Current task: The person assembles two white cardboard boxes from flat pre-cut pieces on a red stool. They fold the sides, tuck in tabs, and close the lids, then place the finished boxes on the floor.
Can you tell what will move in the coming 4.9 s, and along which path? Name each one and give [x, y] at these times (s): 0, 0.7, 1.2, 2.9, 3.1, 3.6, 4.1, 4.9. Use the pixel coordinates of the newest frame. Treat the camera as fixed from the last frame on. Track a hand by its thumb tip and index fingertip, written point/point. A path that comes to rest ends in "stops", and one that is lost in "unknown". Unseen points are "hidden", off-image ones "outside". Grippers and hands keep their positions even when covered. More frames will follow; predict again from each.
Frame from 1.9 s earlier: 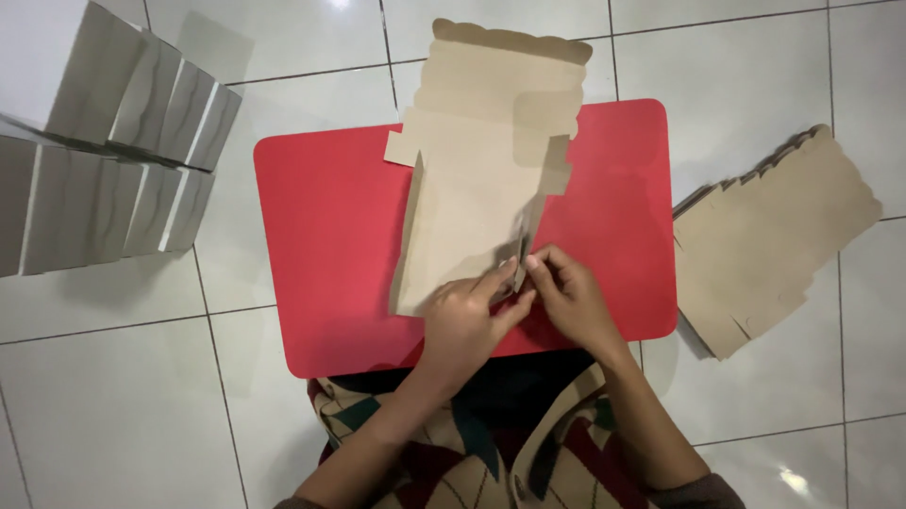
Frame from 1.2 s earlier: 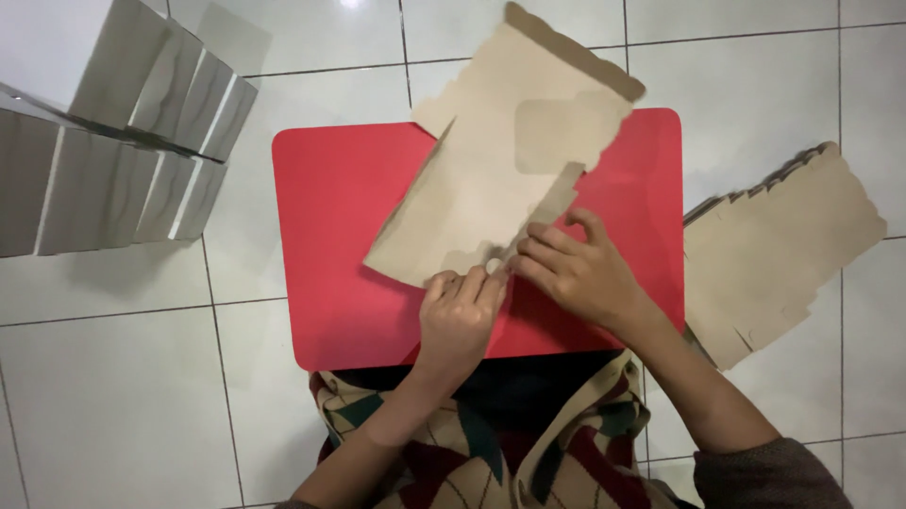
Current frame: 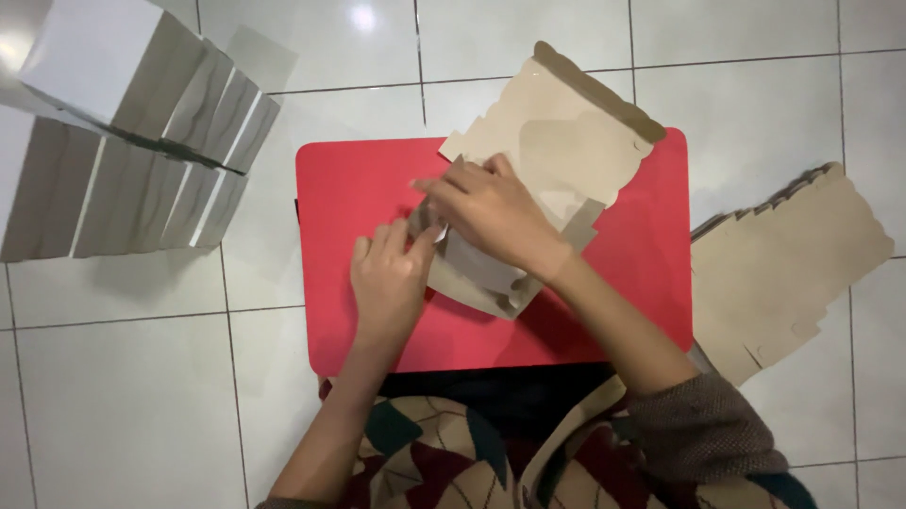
white cardboard box with brown interior: [535, 177] [529, 168] [524, 169] [473, 202] [469, 206] [460, 218] [458, 204] [524, 244]
left hand: [431, 239]/[434, 232] [612, 201]/[591, 191] [581, 194]/[580, 194] [461, 186]/[507, 175] [469, 189]/[502, 178] [489, 216]/[501, 210] [490, 216]/[509, 210] [465, 287]/[481, 279]
right hand: [438, 209]/[432, 197] [555, 290]/[553, 268] [561, 287]/[561, 274] [559, 212]/[587, 195] [559, 213]/[585, 195] [555, 224]/[575, 185] [551, 220]/[568, 191] [644, 224]/[607, 197]

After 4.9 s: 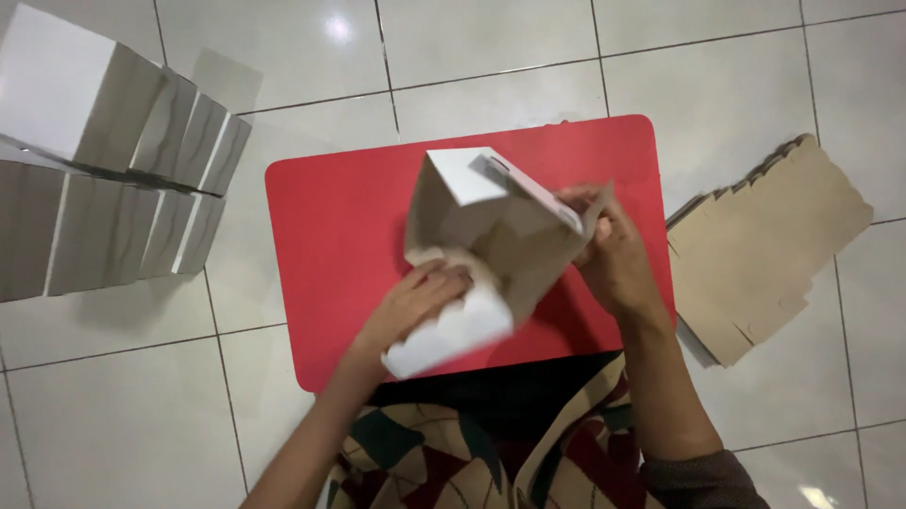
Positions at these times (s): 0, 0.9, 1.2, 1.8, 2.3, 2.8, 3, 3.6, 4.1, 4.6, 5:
white cardboard box with brown interior: [493, 247] [457, 231] [462, 254] [491, 243] [480, 273] [482, 281] [487, 287] [488, 276] [490, 276] [494, 278] [493, 254]
left hand: [441, 295]/[456, 285] [523, 320]/[502, 261] [542, 306]/[542, 280] [522, 280]/[522, 267] [415, 238]/[405, 269] [469, 234]/[460, 242] [475, 240]/[464, 233] [479, 227]/[463, 186] [471, 229]/[456, 182] [480, 262]/[449, 184] [468, 250]/[428, 181]
right hand: [604, 218]/[569, 193] [509, 288]/[509, 240] [519, 272]/[521, 219] [576, 226]/[580, 232] [572, 233]/[577, 252] [520, 236]/[526, 214] [499, 206]/[503, 210] [472, 206]/[485, 203] [467, 210]/[478, 208] [467, 216]/[474, 210] [491, 244]/[470, 203]

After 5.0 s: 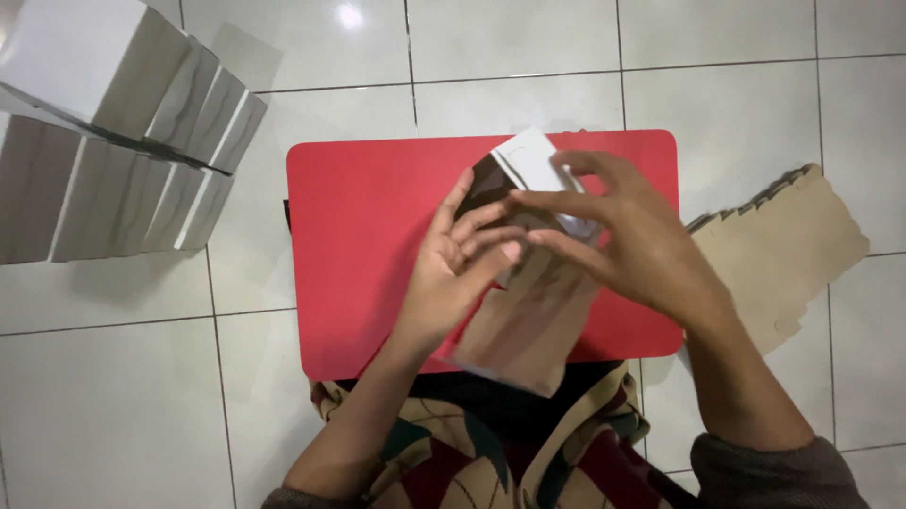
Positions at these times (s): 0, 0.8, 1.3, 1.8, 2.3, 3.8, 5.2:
white cardboard box with brown interior: [535, 252] [527, 218] [524, 206] [528, 204] [526, 215] [512, 207] [510, 210]
left hand: [512, 246]/[471, 172] [561, 248]/[554, 257] [557, 237]/[549, 244] [552, 229]/[547, 233] [551, 245]/[561, 230] [536, 234]/[534, 237] [533, 240]/[527, 251]
right hand: [535, 241]/[516, 198] [583, 225]/[592, 222] [567, 222]/[579, 233] [575, 222]/[589, 232] [563, 239]/[575, 241] [561, 233]/[570, 239] [550, 253]/[567, 264]

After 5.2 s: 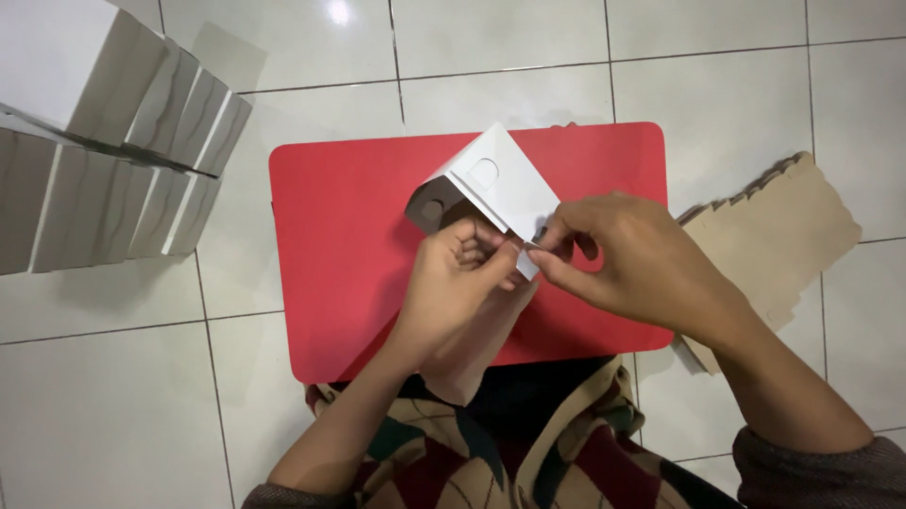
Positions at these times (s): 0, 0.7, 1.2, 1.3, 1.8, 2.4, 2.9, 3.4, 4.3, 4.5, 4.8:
white cardboard box with brown interior: [493, 216] [498, 224] [493, 215] [493, 215] [486, 224] [487, 218] [487, 214] [473, 201] [533, 198] [537, 194] [539, 187]
left hand: [517, 246]/[511, 258] [524, 243]/[523, 251] [522, 250]/[524, 235] [522, 251]/[526, 237] [544, 263]/[508, 247] [534, 265]/[519, 238] [539, 259]/[517, 247] [524, 256]/[504, 255] [531, 253]/[510, 196] [544, 256]/[522, 219] [555, 262]/[537, 217]
right hand: [533, 260]/[551, 270] [543, 263]/[555, 275] [555, 256]/[553, 251] [554, 260]/[550, 255] [542, 281]/[544, 278] [546, 265]/[549, 258] [548, 268]/[549, 267] [540, 258]/[531, 247] [587, 235]/[620, 176] [596, 234]/[629, 176] [617, 233]/[634, 173]

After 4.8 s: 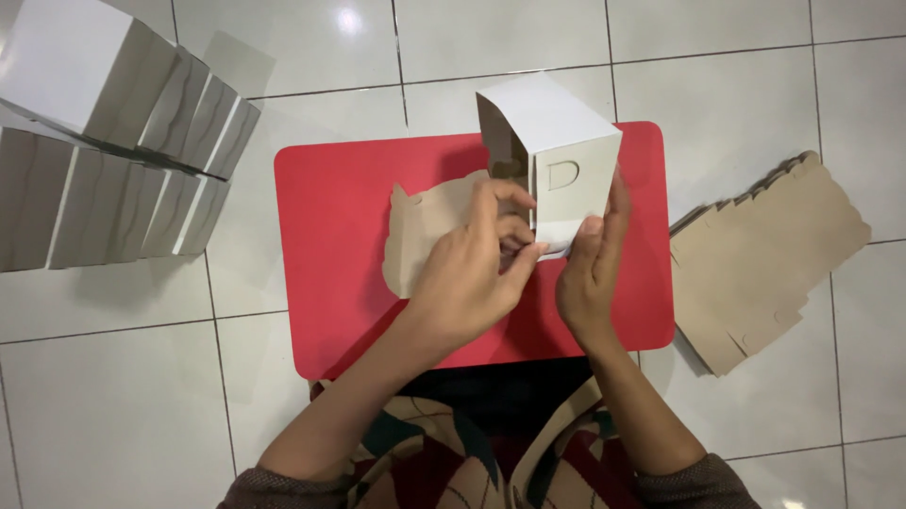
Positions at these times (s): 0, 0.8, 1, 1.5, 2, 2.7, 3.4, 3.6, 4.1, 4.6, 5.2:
white cardboard box with brown interior: [527, 181] [530, 186] [535, 180] [531, 178] [531, 204] [531, 178] [515, 180] [504, 173] [486, 174] [471, 183] [465, 236]
left hand: [542, 253]/[524, 209] [546, 228]/[493, 190] [549, 221]/[494, 190] [511, 243]/[544, 137] [484, 160]/[469, 110] [568, 245]/[570, 216] [544, 228]/[550, 215] [551, 235]/[554, 219] [536, 231]/[542, 212] [538, 244]/[534, 230] [362, 288]/[385, 285]
right hand: [603, 225]/[620, 167] [548, 246]/[571, 204] [550, 244]/[572, 200] [541, 241]/[567, 182] [520, 363]/[574, 248] [570, 217]/[582, 182] [566, 242]/[572, 249] [559, 234]/[566, 239] [543, 236]/[548, 231] [518, 244]/[540, 242] [553, 228]/[548, 212]

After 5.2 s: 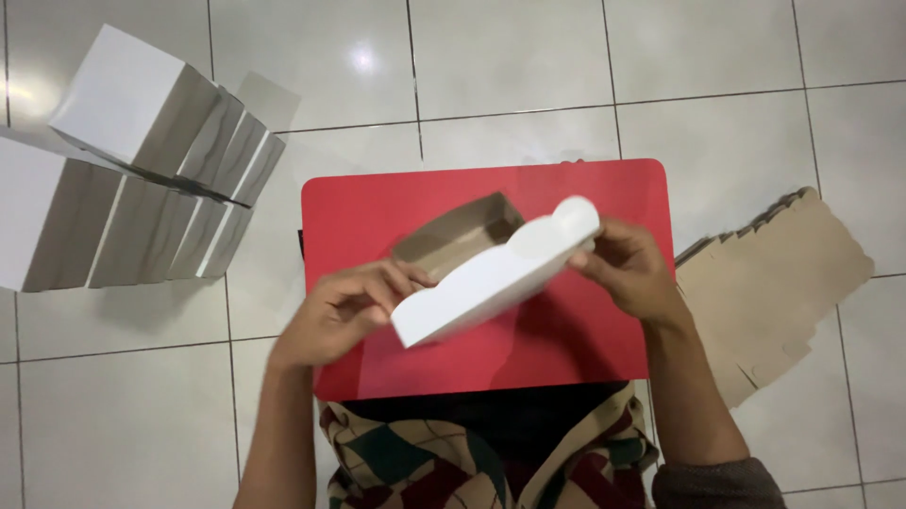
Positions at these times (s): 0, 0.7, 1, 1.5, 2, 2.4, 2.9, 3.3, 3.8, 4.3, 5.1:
white cardboard box with brown interior: [484, 266] [491, 293] [487, 285] [487, 273] [491, 263] [494, 261] [492, 267] [505, 265] [506, 270] [508, 258] [490, 266]
left hand: [391, 313]/[410, 311] [488, 288]/[498, 277] [495, 325]/[512, 292] [500, 336]/[528, 277] [498, 339]/[529, 251] [502, 344]/[531, 252] [509, 334]/[526, 260] [519, 333]/[525, 263] [484, 249]/[487, 198] [439, 249]/[458, 197] [435, 286]/[458, 265]
right hand: [566, 258]/[561, 243] [515, 319]/[525, 315] [531, 295]/[539, 299] [531, 288]/[542, 296] [537, 293]/[545, 302] [533, 298]/[547, 307] [544, 297]/[545, 289] [555, 277]/[570, 266] [541, 347]/[581, 234] [584, 248]/[568, 217] [553, 291]/[544, 237]

